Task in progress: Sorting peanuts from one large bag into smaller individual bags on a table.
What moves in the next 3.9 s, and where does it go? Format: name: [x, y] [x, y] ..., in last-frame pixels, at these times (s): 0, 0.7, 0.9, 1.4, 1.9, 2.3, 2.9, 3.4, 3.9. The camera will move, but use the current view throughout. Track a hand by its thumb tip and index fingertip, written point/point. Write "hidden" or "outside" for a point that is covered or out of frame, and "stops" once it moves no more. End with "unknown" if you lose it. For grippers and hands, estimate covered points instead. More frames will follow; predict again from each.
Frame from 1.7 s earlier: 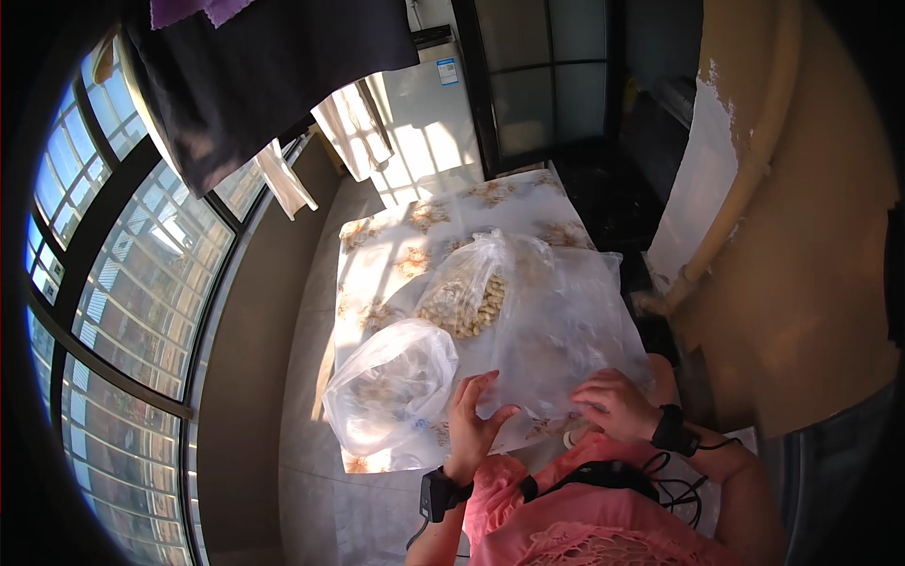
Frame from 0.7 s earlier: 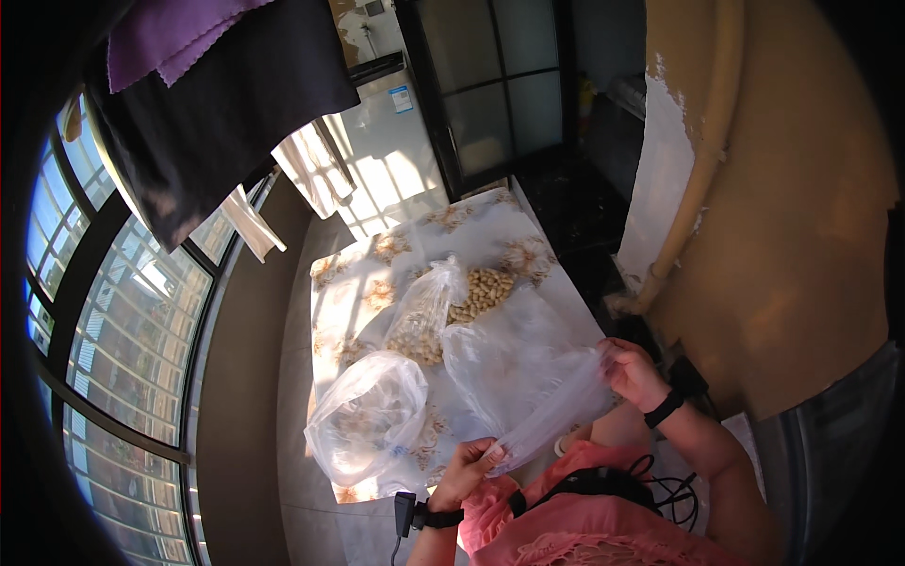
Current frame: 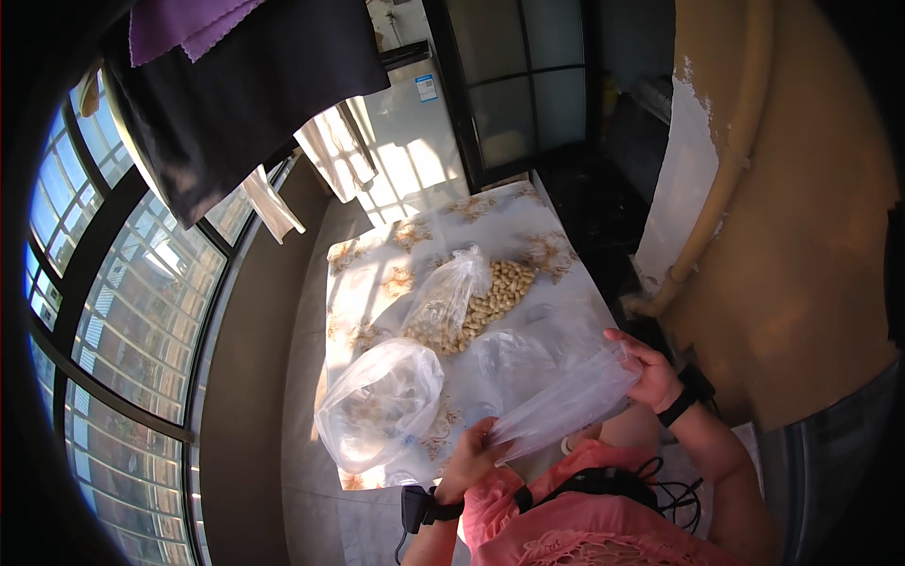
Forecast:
empty translucent plastic bag: [544, 389] [536, 380] [544, 381] [535, 375] [543, 385] [525, 381] [539, 377] [539, 372] [541, 385]
left hand: [506, 437]/[506, 427] [503, 438]/[495, 416] [497, 434]/[481, 411] [497, 412]/[505, 401] [486, 425]/[499, 420] [490, 422]/[493, 386] [531, 415]/[543, 397] [523, 412]/[531, 389] [530, 424]/[513, 370]
right hand: [631, 351]/[607, 336] [608, 344]/[596, 347] [607, 343]/[597, 345] [591, 385]/[590, 336] [599, 352]/[596, 355] [586, 375]/[558, 352] [598, 367]/[568, 356] [560, 408]/[551, 388] [578, 400]/[557, 358]

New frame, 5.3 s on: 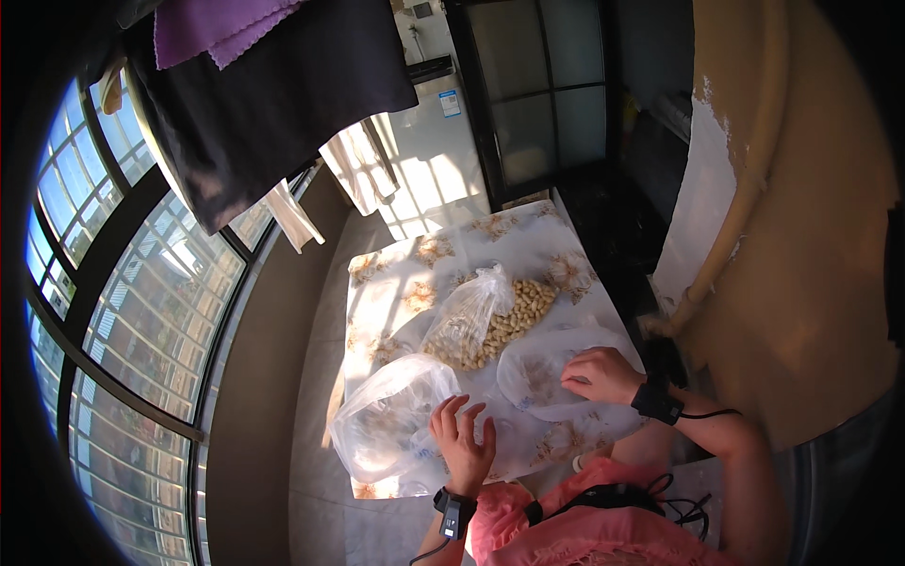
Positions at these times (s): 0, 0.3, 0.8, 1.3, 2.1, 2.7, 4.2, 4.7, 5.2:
plastic bag of peanuts: [486, 320] [486, 320] [465, 332] [483, 320] [483, 323] [483, 325] [481, 330] [499, 322] [487, 323]
left hand: [489, 420]/[483, 406] [475, 426]/[468, 413] [464, 404]/[459, 394] [497, 349]/[492, 335] [498, 356]/[489, 350] [467, 341]/[468, 343] [452, 326]/[433, 325] [453, 346]/[451, 336] [421, 328]/[434, 316]
right hand: [569, 389]/[568, 377] [519, 322]/[520, 288] [488, 315]/[479, 290] [512, 333]/[498, 325] [509, 337]/[508, 330] [516, 321]/[516, 304] [522, 314]/[520, 293] [538, 281]/[531, 274] [535, 257]/[527, 254]

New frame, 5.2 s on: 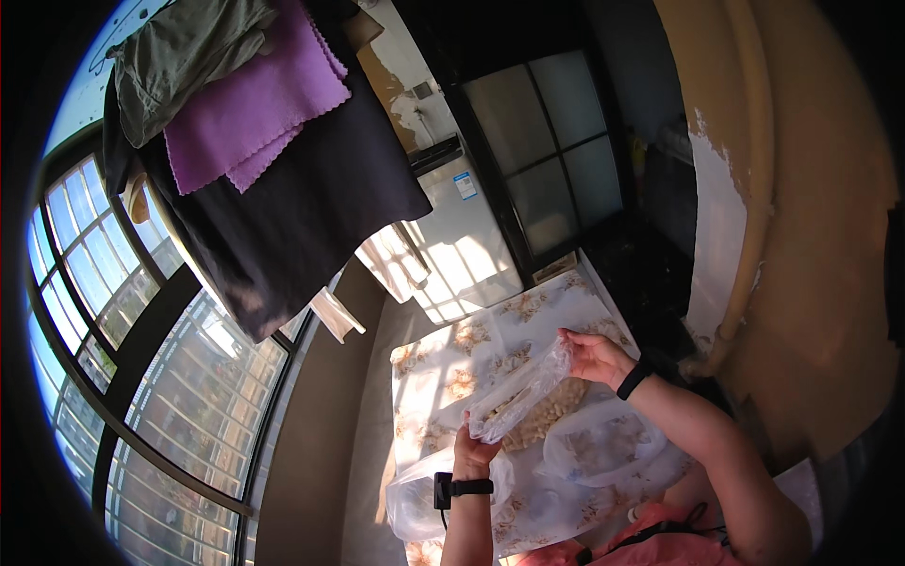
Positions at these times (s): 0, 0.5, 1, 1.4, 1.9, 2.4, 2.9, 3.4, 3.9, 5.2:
empty translucent plastic bag: [601, 444] [601, 444] [601, 444] [601, 444] [601, 444] [601, 444] [613, 453] [577, 477] stops
translucent plastic bag with blue print: [428, 495] [428, 495] [428, 495] [428, 495] [428, 495] [428, 495] [428, 495] [452, 503] [472, 513] [489, 499]
left hand: [467, 411]/[478, 399] [501, 408]/[467, 398] [487, 415]/[492, 408] [473, 407]/[483, 399] [506, 419]/[501, 412] [535, 436]/[527, 419] [580, 495]/[574, 481] [532, 514]/[509, 495] [569, 520]/[544, 497] [538, 513]/[517, 463]
right hand: [567, 334]/[559, 332] [566, 355]/[577, 324] [580, 348]/[574, 344] [576, 350]/[575, 348] [560, 395]/[553, 381] [585, 405]/[581, 392] [633, 448]/[626, 433] [562, 443]/[539, 413] [536, 431]/[516, 402] [577, 517]/[575, 513]

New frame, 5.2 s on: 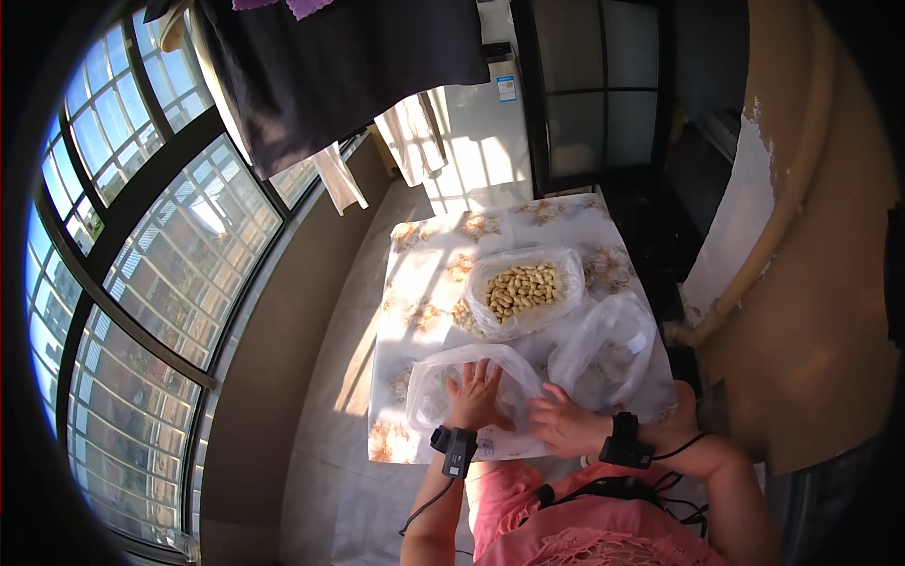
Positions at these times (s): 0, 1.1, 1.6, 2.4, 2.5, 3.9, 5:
empty translucent plastic bag: [605, 354] [605, 354] [606, 351] [604, 366] [602, 365] [599, 375] [599, 375]
left hand: [506, 426]/[498, 365] [493, 409]/[487, 384] [532, 402]/[543, 393] [530, 409]/[511, 377] [530, 421]/[512, 383] [532, 433]/[528, 410] [462, 396]/[492, 380]
right hand: [546, 438]/[545, 433] [524, 414]/[517, 394] [596, 393]/[597, 374] [603, 359]/[608, 355] [598, 345]/[604, 343] [527, 263]/[524, 273] [470, 411]/[458, 405]

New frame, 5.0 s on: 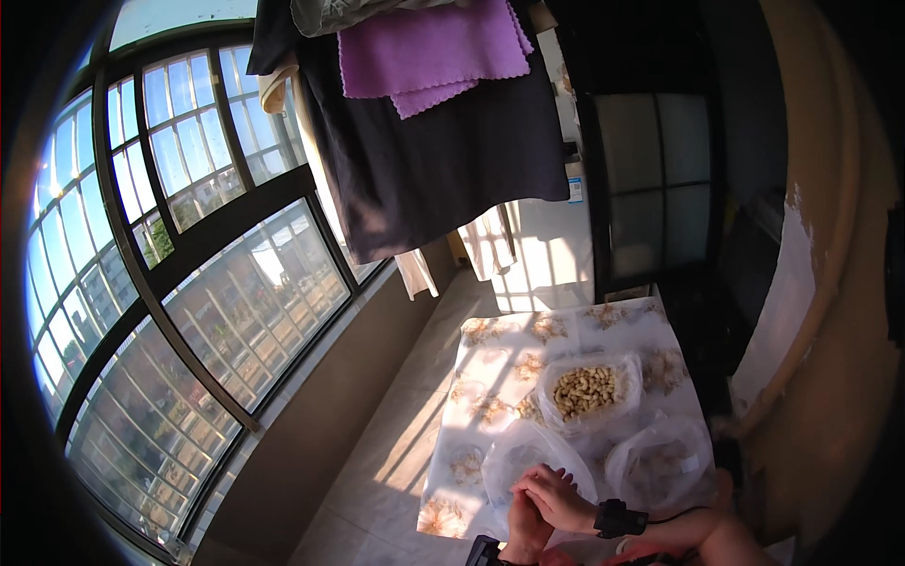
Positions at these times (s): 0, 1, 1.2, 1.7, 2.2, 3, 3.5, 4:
empty translucent plastic bag: [659, 466] [659, 466] [657, 453] [653, 443] [654, 442] [651, 441] [657, 438] [672, 424]
translucent plastic bag with blue print: [533, 461] [533, 461] [533, 461] [525, 476] [512, 472] stops
left hand: [518, 481]/[548, 469] [529, 496]/[537, 496] [538, 502]/[544, 511] [572, 539]/[569, 554] [557, 534]/[558, 550] [553, 538]/[560, 533] [549, 539]/[558, 543] [547, 538]/[554, 539]
right hand: [527, 494]/[517, 488] [611, 507]/[617, 489] [633, 507]/[637, 488] [652, 492]/[646, 487] [600, 498]/[598, 475] [631, 495]/[633, 451] [641, 490]/[635, 451] [665, 468]/[651, 434]

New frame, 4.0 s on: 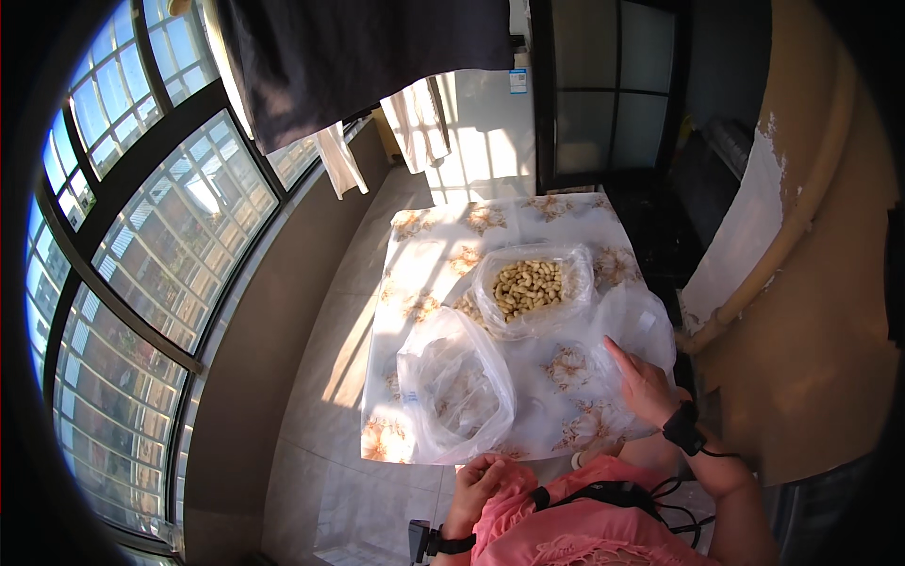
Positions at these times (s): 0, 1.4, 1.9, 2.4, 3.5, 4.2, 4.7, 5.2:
handful of peanuts: hidden hidden [521, 460] [532, 438] [537, 444] [540, 448] [491, 460] hidden
single peanut: hidden hidden hidden hidden [553, 425] [555, 441] [510, 418] hidden
left hand: [502, 461]/[509, 461] [499, 461]/[507, 465] [509, 447]/[530, 447] [497, 427]/[539, 414] [492, 428]/[544, 414] [496, 431]/[549, 416] [478, 438]/[488, 428] [429, 388]/[438, 374]
right hand: [626, 382]/[610, 342] [613, 368]/[614, 318] [603, 381]/[605, 350] [547, 444]/[543, 427] [561, 429]/[558, 419] [551, 448]/[545, 435] [514, 422]/[517, 410] [486, 417]/[468, 396]

